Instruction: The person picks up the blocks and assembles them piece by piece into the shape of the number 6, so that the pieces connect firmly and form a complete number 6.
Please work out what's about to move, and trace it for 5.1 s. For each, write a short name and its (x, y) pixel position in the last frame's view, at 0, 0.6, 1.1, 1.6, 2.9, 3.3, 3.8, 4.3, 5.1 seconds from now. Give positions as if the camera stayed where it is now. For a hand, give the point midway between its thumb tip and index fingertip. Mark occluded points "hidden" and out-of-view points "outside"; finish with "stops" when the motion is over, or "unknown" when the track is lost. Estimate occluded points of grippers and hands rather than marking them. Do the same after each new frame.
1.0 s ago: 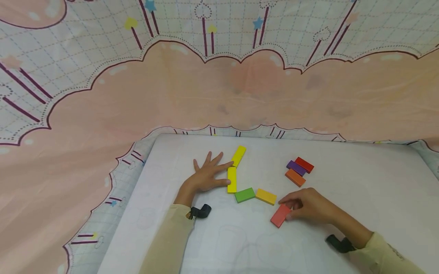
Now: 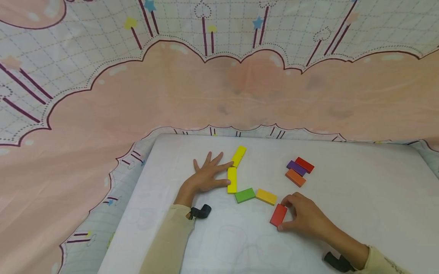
right hand: (274, 217) (272, 218) (272, 218) (272, 215) (272, 213) (272, 213) (273, 211) (276, 206) (294, 182)

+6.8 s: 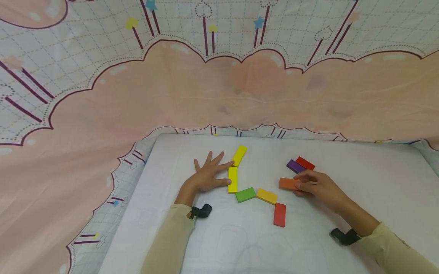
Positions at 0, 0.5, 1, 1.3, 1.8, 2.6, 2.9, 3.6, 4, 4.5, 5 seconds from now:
orange rectangular block: (289, 184) (285, 187) (279, 192) (273, 202) (267, 214) (264, 230) (265, 234) stops
right hand: (289, 182) (284, 186) (278, 195) (275, 202) (268, 213) (265, 230) (266, 235) stops

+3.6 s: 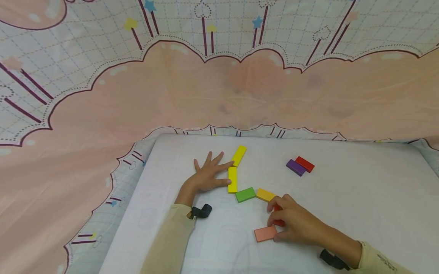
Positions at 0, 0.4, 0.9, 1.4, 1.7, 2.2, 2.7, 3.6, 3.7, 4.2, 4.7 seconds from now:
right hand: (265, 234) (266, 234) (266, 234) (265, 236) (265, 235) (266, 234) (268, 233) (270, 214) (272, 209) (285, 184) (295, 171)

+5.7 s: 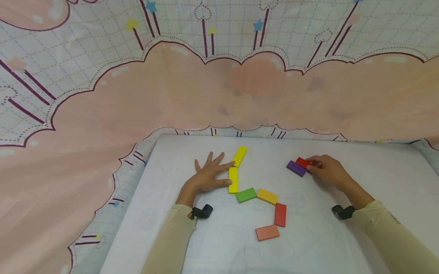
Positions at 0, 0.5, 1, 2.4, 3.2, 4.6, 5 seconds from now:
red rectangular block: (305, 164) (304, 165) (311, 167) (280, 184) (259, 201) (242, 224) (244, 224)
right hand: (301, 164) (301, 166) (304, 165) (273, 184) (254, 197) (237, 220) (238, 221)

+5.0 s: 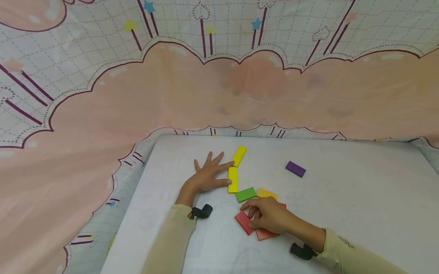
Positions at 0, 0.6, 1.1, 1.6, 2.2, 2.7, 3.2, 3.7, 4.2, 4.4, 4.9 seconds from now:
right hand: (239, 219) (234, 221) (232, 224) (235, 222) (236, 222) (236, 223) (236, 223) (242, 209) (266, 174) (276, 166) (286, 165)

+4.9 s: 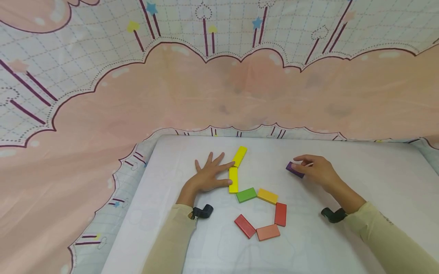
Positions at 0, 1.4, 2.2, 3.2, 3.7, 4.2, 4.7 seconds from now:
purple rectangular block: (295, 170) (294, 174) (269, 189) (243, 204) (236, 207) stops
right hand: (287, 164) (284, 170) (261, 189) (236, 205) (229, 207) (227, 209) (227, 205)

